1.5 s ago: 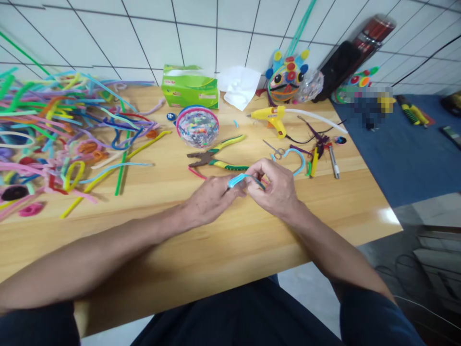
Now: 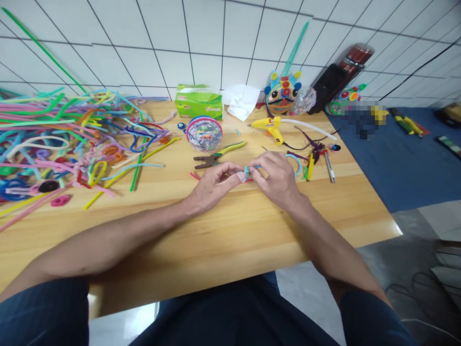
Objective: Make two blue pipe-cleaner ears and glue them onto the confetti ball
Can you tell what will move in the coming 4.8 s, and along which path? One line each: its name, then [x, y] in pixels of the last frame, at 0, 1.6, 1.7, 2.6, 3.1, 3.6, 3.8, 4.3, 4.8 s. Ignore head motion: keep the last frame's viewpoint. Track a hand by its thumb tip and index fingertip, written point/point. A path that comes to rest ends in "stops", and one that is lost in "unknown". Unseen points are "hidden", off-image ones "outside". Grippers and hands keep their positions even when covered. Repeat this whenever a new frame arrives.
light blue pipe cleaner with folded end: [246, 173] [241, 169] [237, 166] [234, 168] stops
yellow hot glue gun: [269, 126] [276, 121] [289, 122] [277, 161] [276, 165] stops
left hand: [246, 175]/[243, 175] [241, 168]/[234, 173] [237, 167]/[231, 170] [236, 171]/[231, 175] stops
right hand: [253, 165]/[251, 170] [272, 130]/[274, 132] [280, 136]/[280, 140] [261, 169]/[268, 163] [267, 171]/[268, 164] [267, 173]/[267, 166] stops

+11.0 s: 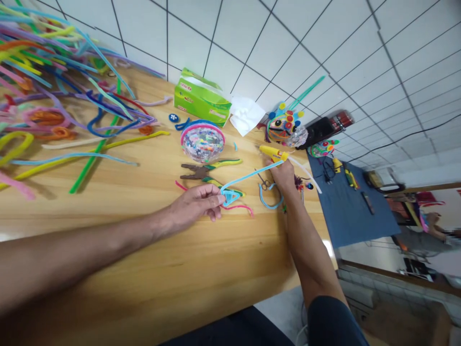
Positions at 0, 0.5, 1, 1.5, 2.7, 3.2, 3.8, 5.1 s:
light blue pipe cleaner with folded end: [228, 193] [228, 197] [230, 195] [232, 197] [231, 199] [231, 200] [230, 203] [229, 215]
left hand: [232, 201]/[220, 203] [233, 203]/[222, 202] [231, 202]/[222, 197] [233, 206]/[227, 198] [230, 208]/[228, 202] [231, 209]/[228, 203] [224, 205]/[225, 206] [235, 213]/[227, 207]

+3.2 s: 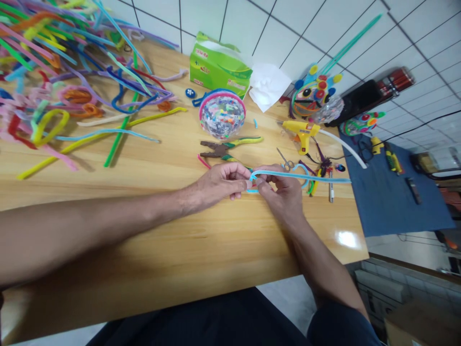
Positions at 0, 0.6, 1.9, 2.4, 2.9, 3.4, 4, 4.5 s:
light blue pipe cleaner with folded end: [254, 178] [252, 180] [251, 193] [251, 193] [250, 192] [253, 186] [258, 194] [261, 198]
left hand: [254, 187]/[250, 181] [245, 183]/[247, 183] [258, 190]/[249, 185] [258, 188]/[250, 185] [258, 187]/[251, 184] [255, 182]/[249, 180] [264, 190]/[254, 184] [262, 190]/[254, 188]
right hand: [257, 180]/[250, 176] [256, 181]/[248, 179] [258, 181]/[250, 182] [257, 182]/[253, 178] [258, 183]/[252, 179] [252, 182]/[256, 169] [254, 190]/[258, 194] [258, 192]/[255, 192]

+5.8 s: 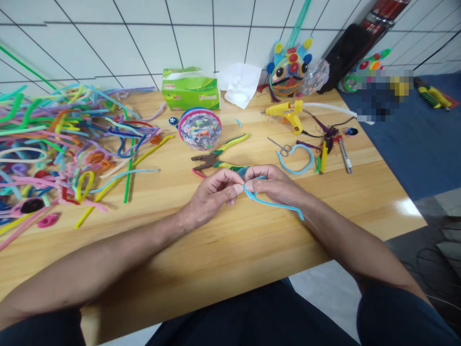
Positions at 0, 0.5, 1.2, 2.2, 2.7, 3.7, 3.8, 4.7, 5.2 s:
light blue pipe cleaner with folded end: [251, 194] [250, 192] [244, 176] [244, 184] [246, 186] [248, 179] [247, 179] stops
left hand: [246, 187]/[240, 187] [248, 185]/[237, 188] [237, 172]/[229, 180] [244, 177]/[236, 188] [246, 178]/[238, 192] [244, 184]/[239, 182] [245, 184]/[238, 181] [243, 183]/[236, 180] [243, 180]/[238, 179]
right hand: [242, 188]/[248, 189] [243, 184]/[244, 186] [239, 183]/[243, 186] [244, 174]/[241, 174] [243, 172]/[239, 177] [241, 190]/[249, 191] [241, 187]/[248, 191] [238, 184]/[243, 189] [238, 182]/[243, 187]

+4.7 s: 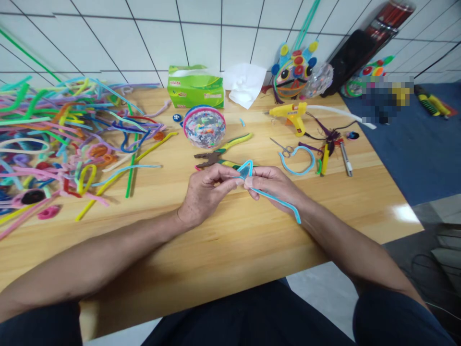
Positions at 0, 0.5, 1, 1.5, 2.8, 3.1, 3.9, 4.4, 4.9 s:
light blue pipe cleaner with folded end: [248, 176] [249, 175] [246, 170] [247, 169] [245, 176] [245, 177] [244, 187] [245, 185] [249, 180]
left hand: [246, 181]/[239, 179] [246, 179]/[242, 177] [245, 175]/[239, 176] [247, 175]/[241, 181] [243, 181]/[242, 189] [245, 180]/[241, 186] stops
right hand: [242, 182]/[246, 188] [241, 180]/[245, 186] [250, 165]/[255, 181] [246, 174]/[250, 166] [244, 183]/[246, 178] [244, 182]/[247, 178] [244, 181]/[240, 186] [240, 184]/[244, 178] [239, 183]/[244, 172]

